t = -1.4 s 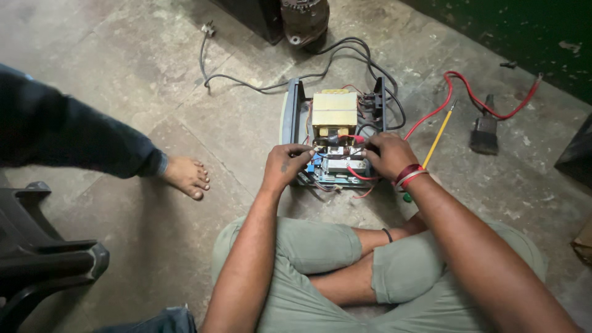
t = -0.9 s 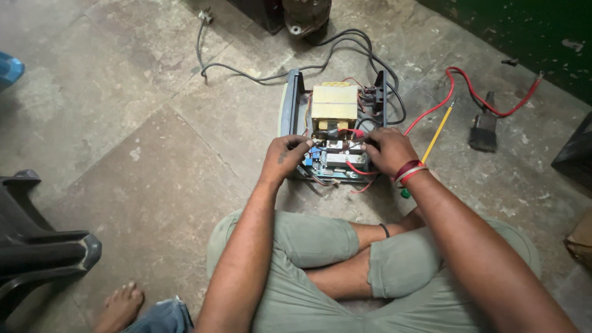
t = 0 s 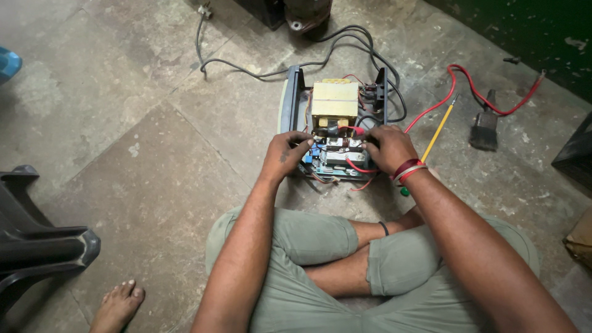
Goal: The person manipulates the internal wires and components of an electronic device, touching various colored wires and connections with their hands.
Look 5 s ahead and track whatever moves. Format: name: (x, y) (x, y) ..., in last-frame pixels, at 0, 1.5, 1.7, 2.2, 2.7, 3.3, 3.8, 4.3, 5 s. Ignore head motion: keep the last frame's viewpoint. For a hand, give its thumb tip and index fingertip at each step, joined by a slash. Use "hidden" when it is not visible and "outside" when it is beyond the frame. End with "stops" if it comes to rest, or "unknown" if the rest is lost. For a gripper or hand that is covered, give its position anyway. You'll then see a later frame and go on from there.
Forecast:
thin red and black wire: (315, 142) (312, 142) (312, 142) (311, 142) (300, 140) (304, 138) stops
thin black wire: (355, 143) (357, 143) (358, 142) (356, 140) (354, 138) (369, 120) (372, 121) (351, 131) (384, 121)
left hand: (311, 142)/(310, 138) (304, 144)/(305, 136) (303, 144)/(305, 137) (304, 142)/(302, 136) (299, 140)/(295, 132) stops
right hand: (365, 145)/(369, 138) (368, 142)/(370, 135) (369, 143)/(370, 136) (367, 137)/(372, 133) (357, 150)/(369, 151) (381, 130)/(382, 109) (384, 131)/(383, 121) (361, 133)/(357, 142) (398, 122)/(404, 119)

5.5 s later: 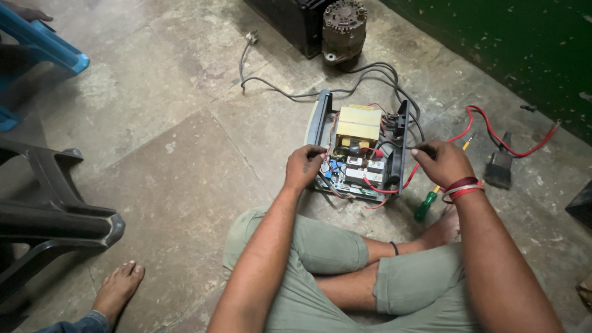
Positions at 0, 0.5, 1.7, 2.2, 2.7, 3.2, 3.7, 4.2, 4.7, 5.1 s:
right hand: (415, 153)/(420, 149) (412, 156)/(418, 151) (385, 145)/(356, 160) (296, 250)/(283, 202) (385, 139)/(372, 137) (379, 143)/(358, 159) (452, 152)/(451, 157) (441, 199)/(451, 197) (439, 218)/(465, 215) (449, 213)/(474, 222)

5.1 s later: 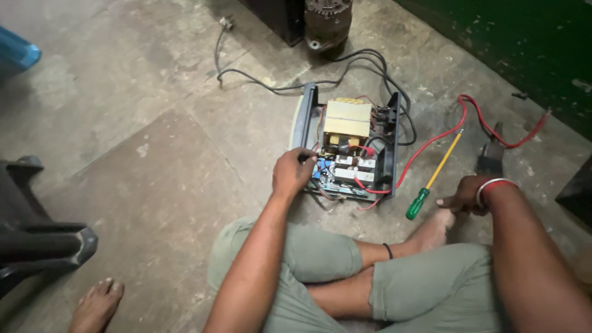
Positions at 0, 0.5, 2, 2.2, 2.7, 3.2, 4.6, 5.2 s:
thin red and black wire: (319, 157) (317, 165) (315, 159) (314, 160) (316, 160) (315, 160) (314, 161) (306, 158)
left hand: (314, 159)/(311, 155) (314, 172)/(313, 171) (313, 174)/(313, 176) (312, 175)/(313, 176) (312, 175)/(313, 176) (312, 172)/(313, 173) (307, 160)/(309, 153) (297, 150)/(295, 147)
right hand: (438, 205)/(462, 213) (434, 168)/(437, 173) (345, 184)/(348, 162) (345, 184)/(349, 163) (345, 185)/(348, 163) (348, 183)/(351, 162) (382, 187)/(382, 176) (362, 188)/(364, 180)

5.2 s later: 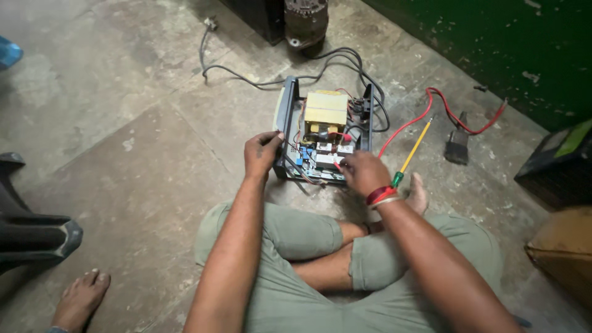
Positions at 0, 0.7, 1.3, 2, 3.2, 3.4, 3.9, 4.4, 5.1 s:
thin red and black wire: (290, 144) (294, 147) (296, 145) (300, 145) hidden hidden (320, 158) (321, 158) (306, 146)
left hand: (282, 136)/(280, 134) (288, 141)/(285, 138) (287, 137)/(289, 137) (293, 136)/(294, 139) (317, 161)/(312, 158) (316, 161)/(311, 158) (317, 161)/(313, 158) (320, 165)/(314, 162) (304, 148)/(307, 144)
right hand: (343, 172)/(345, 165) (336, 183)/(337, 173) (332, 185)/(333, 174) (329, 183)/(331, 172) (325, 156)/(330, 157) (327, 156)/(330, 157) (322, 162)/(326, 155) (326, 156)/(329, 157) (373, 125)/(360, 126)

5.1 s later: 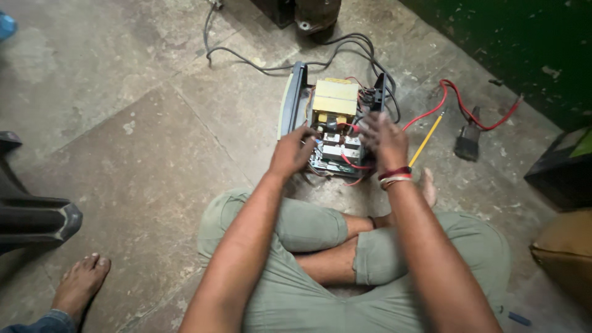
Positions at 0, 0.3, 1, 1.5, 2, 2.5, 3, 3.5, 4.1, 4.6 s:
thin red and black wire: (314, 137) (308, 135) (308, 135) (308, 135) (308, 135) (308, 134) (309, 133) (304, 131) (303, 129) (300, 127)
left hand: (312, 139)/(315, 134) (291, 116)/(300, 124) (234, 105)/(262, 95) (245, 111)/(217, 83) (207, 111)/(238, 112) (319, 142)/(315, 130) (305, 129)/(302, 126) (298, 119)/(292, 121) (293, 118)/(291, 115) (284, 117)/(287, 113)
right hand: (385, 116)/(371, 117) (484, 102)/(433, 88) (419, 107)/(392, 101) (518, 129)/(454, 75) (494, 111)/(462, 109) (380, 119)/(367, 121) (354, 153)/(356, 148) (346, 156)/(349, 153) (364, 141)/(364, 134) (362, 143)/(361, 136)

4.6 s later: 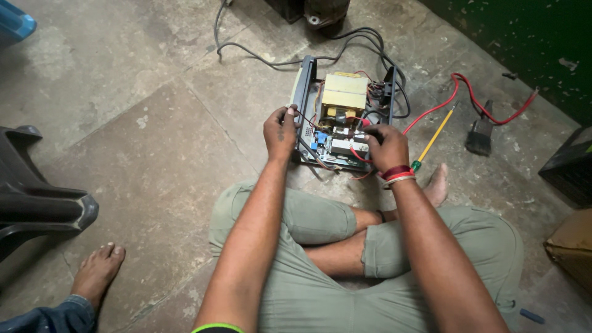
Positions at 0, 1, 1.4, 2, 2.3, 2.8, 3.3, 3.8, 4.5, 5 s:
thin red and black wire: (307, 119) (306, 122) (307, 122) (310, 125) (306, 125) (302, 125) (299, 126) (300, 128) stops
left hand: (291, 110)/(294, 106) (295, 115)/(298, 114) (293, 115)/(294, 113) (298, 116)/(298, 114) (298, 119)/(297, 116) (292, 120)/(288, 118) stops
right hand: (369, 137)/(368, 130) (371, 135)/(373, 131) (368, 138)/(370, 132) (369, 136)/(370, 131) (357, 151)/(358, 152) (349, 180)/(353, 176) (351, 179)/(354, 176) (351, 176)/(354, 171) (374, 138)/(373, 134) (377, 134)/(375, 127)

